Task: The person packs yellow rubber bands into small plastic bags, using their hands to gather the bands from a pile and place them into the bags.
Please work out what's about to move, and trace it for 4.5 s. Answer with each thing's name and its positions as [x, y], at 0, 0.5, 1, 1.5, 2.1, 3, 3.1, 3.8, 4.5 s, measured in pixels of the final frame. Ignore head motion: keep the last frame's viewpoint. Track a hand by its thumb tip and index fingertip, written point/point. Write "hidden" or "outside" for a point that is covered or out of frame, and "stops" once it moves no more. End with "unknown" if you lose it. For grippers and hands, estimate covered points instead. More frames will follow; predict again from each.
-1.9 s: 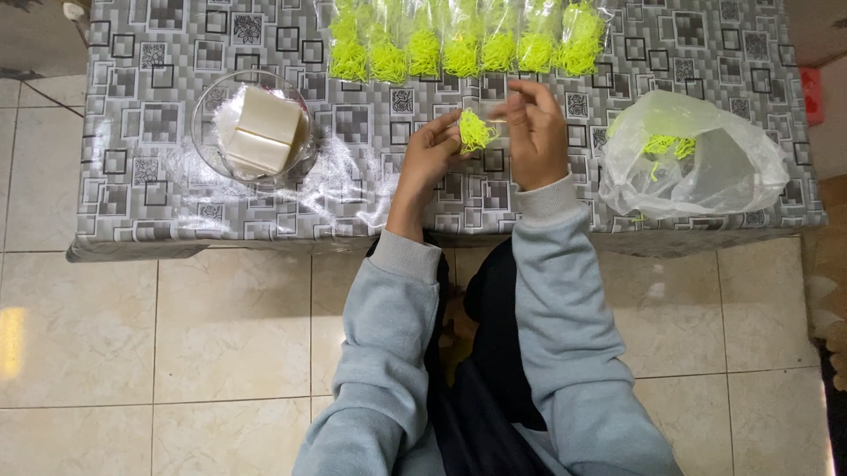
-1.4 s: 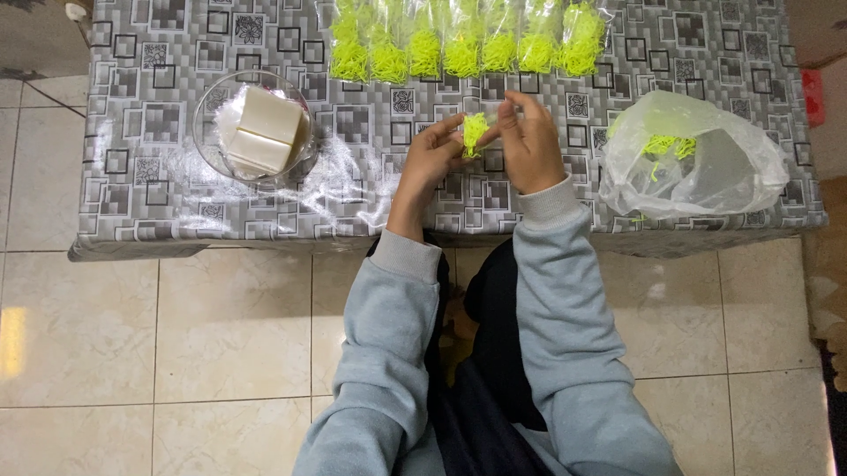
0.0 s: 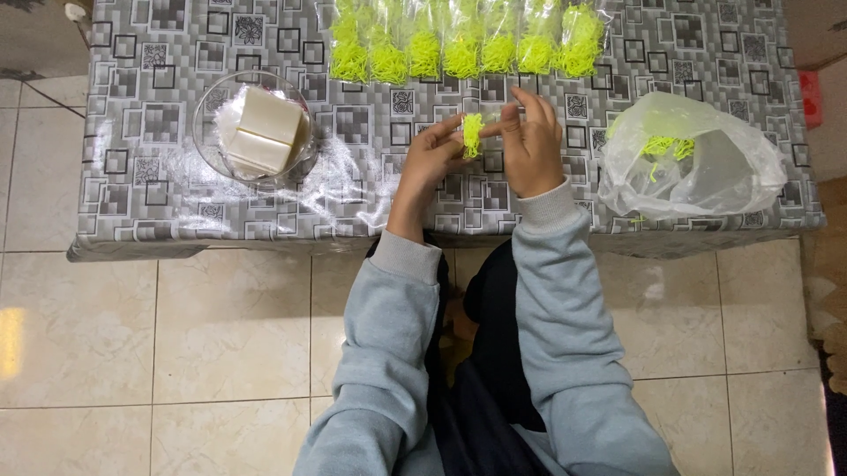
small clear bag of yellow rubber bands: [474, 132] [472, 130] [478, 132] [470, 127] [464, 118] stops
large translucent plastic bag: [691, 157] [691, 157] [691, 157] [691, 157] [697, 157] [669, 157] [665, 160] [670, 162] [670, 168]
pinch of yellow rubber bands: hidden hidden hidden hidden hidden hidden hidden [643, 157] [671, 171]
left hand: [462, 140]/[466, 117] [462, 138]/[464, 117] [487, 171]/[479, 100] [488, 152]/[467, 99] [485, 135]/[454, 95] [482, 135]/[446, 97] [483, 135]/[447, 96] [484, 138]/[458, 99] [486, 140]/[460, 100]
right hand: [510, 109]/[481, 135] [508, 109]/[481, 119] [507, 108]/[480, 118] [546, 101]/[502, 103] [676, 162]/[677, 148] [652, 146]/[671, 132] [638, 143]/[660, 129] [644, 154]/[664, 157] [674, 169]/[691, 155]

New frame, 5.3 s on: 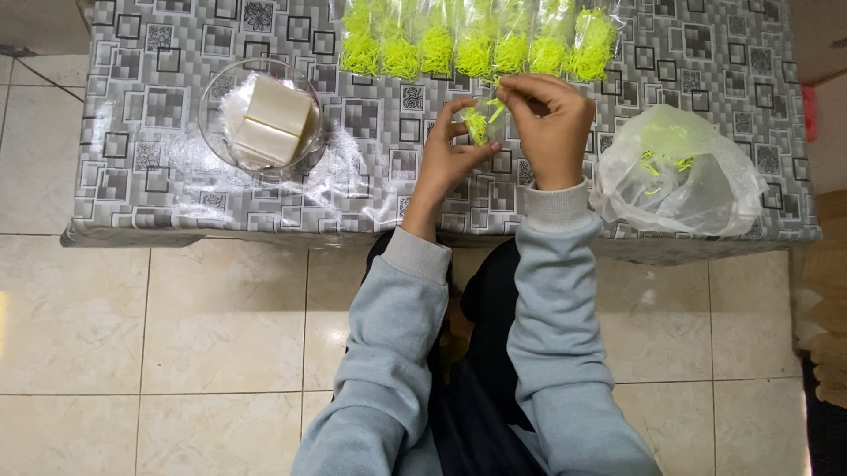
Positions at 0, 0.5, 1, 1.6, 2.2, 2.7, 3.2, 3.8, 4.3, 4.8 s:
pinch of yellow rubber bands: [496, 103] [487, 106] [481, 113] hidden hidden hidden hidden hidden hidden hidden
single yellow rubber band: hidden hidden hidden [488, 165] [487, 169] [517, 88] hidden hidden hidden hidden
left hand: [500, 148]/[477, 104] [498, 146]/[476, 105] [498, 144]/[476, 106] [497, 146]/[472, 106] [489, 136]/[454, 99] [492, 146]/[462, 106] [494, 148]/[464, 109] [498, 160]/[475, 121] stops
right hand: [498, 89]/[501, 78] [489, 107]/[492, 101] [489, 109]/[484, 102] [509, 79]/[497, 94] [491, 173]/[490, 159] [515, 96]/[527, 80] [517, 87]/[498, 110] [507, 95]/[490, 144] [523, 90]/[493, 104] [536, 81]/[504, 120]

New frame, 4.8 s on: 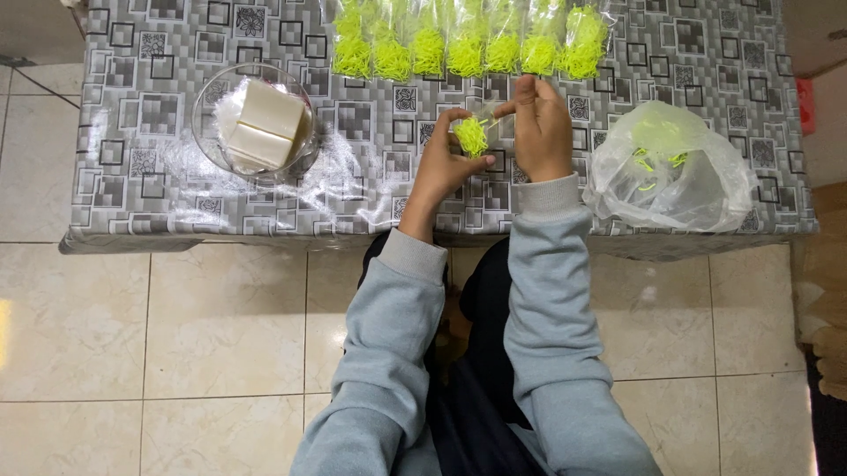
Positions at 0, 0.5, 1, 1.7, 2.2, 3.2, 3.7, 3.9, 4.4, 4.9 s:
small clear bag of yellow rubber bands: [471, 134] [473, 133] [474, 133] [476, 133] [467, 122] [569, 78] [571, 65] [565, 66] [561, 69] [563, 73]
left hand: [492, 162]/[469, 119] [493, 160]/[469, 115] [493, 158]/[470, 116] [475, 121]/[467, 97] [455, 111]/[458, 103] [460, 118]/[459, 110] [460, 119]/[459, 109] [460, 119]/[458, 110] [459, 120]/[457, 111] [423, 116]/[421, 105]
right hand: [524, 79]/[496, 118] [533, 83]/[485, 118] [534, 84]/[484, 119] [487, 111]/[509, 61] [478, 121]/[484, 109] [595, 81]/[601, 71] [572, 90]/[579, 70] [572, 90]/[574, 71] [578, 94]/[570, 74] [581, 93]/[572, 73]

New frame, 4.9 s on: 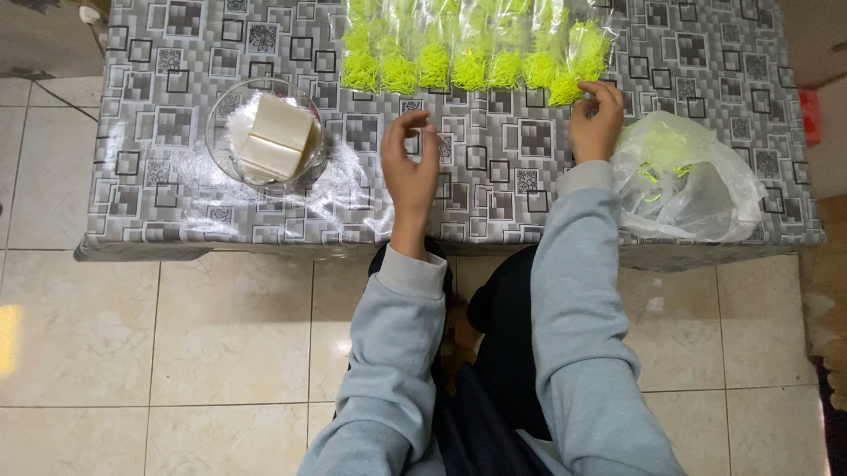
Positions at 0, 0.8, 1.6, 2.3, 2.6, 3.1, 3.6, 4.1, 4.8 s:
empty small clear plastic bag: hidden [276, 110] [259, 97] [469, 134] [470, 148] [469, 137] [470, 137] [474, 132] [479, 125]
left hand: [431, 126]/[429, 116] [293, 110]/[262, 95] [253, 80]/[258, 80] [452, 135]/[440, 114] [448, 139]/[451, 125] [479, 145]/[465, 147] [470, 139]/[479, 141] [492, 146]/[504, 142] [448, 121]/[474, 118]
right hand: [586, 104]/[577, 84] [580, 102]/[574, 85] [576, 99]/[573, 82] [491, 130]/[491, 110] [476, 145]/[480, 125] [474, 157]/[479, 139] [481, 148]/[485, 123] [491, 109]/[480, 124] [495, 99]/[491, 103]

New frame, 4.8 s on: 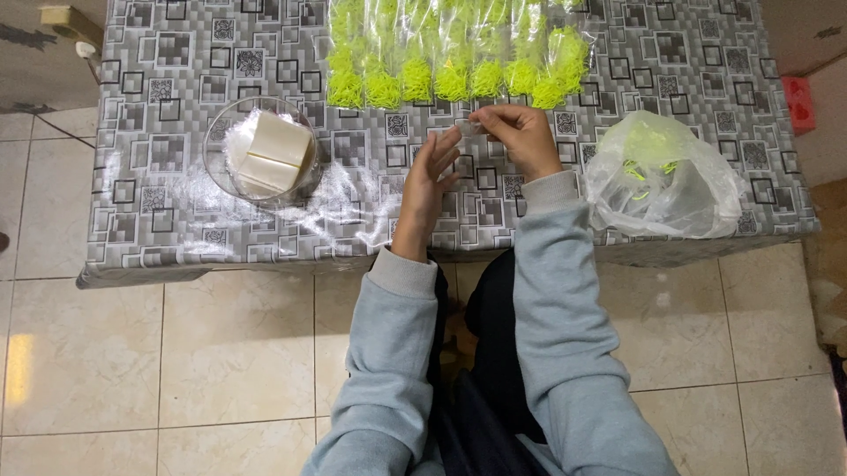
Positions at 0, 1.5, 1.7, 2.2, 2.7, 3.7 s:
empty small clear plastic bag: [463, 135] [455, 148] [458, 146] [494, 120] [484, 140] [482, 141]
left hand: [431, 133]/[458, 128] [428, 130]/[465, 137] [428, 130]/[462, 133] [469, 163]/[446, 115] [490, 173]/[471, 119] [486, 161]/[468, 123]
right hand: [476, 108]/[474, 112] [456, 162]/[447, 129] [456, 161]/[453, 129] [467, 142]/[487, 100] [467, 171]/[472, 125] [467, 162]/[469, 123]

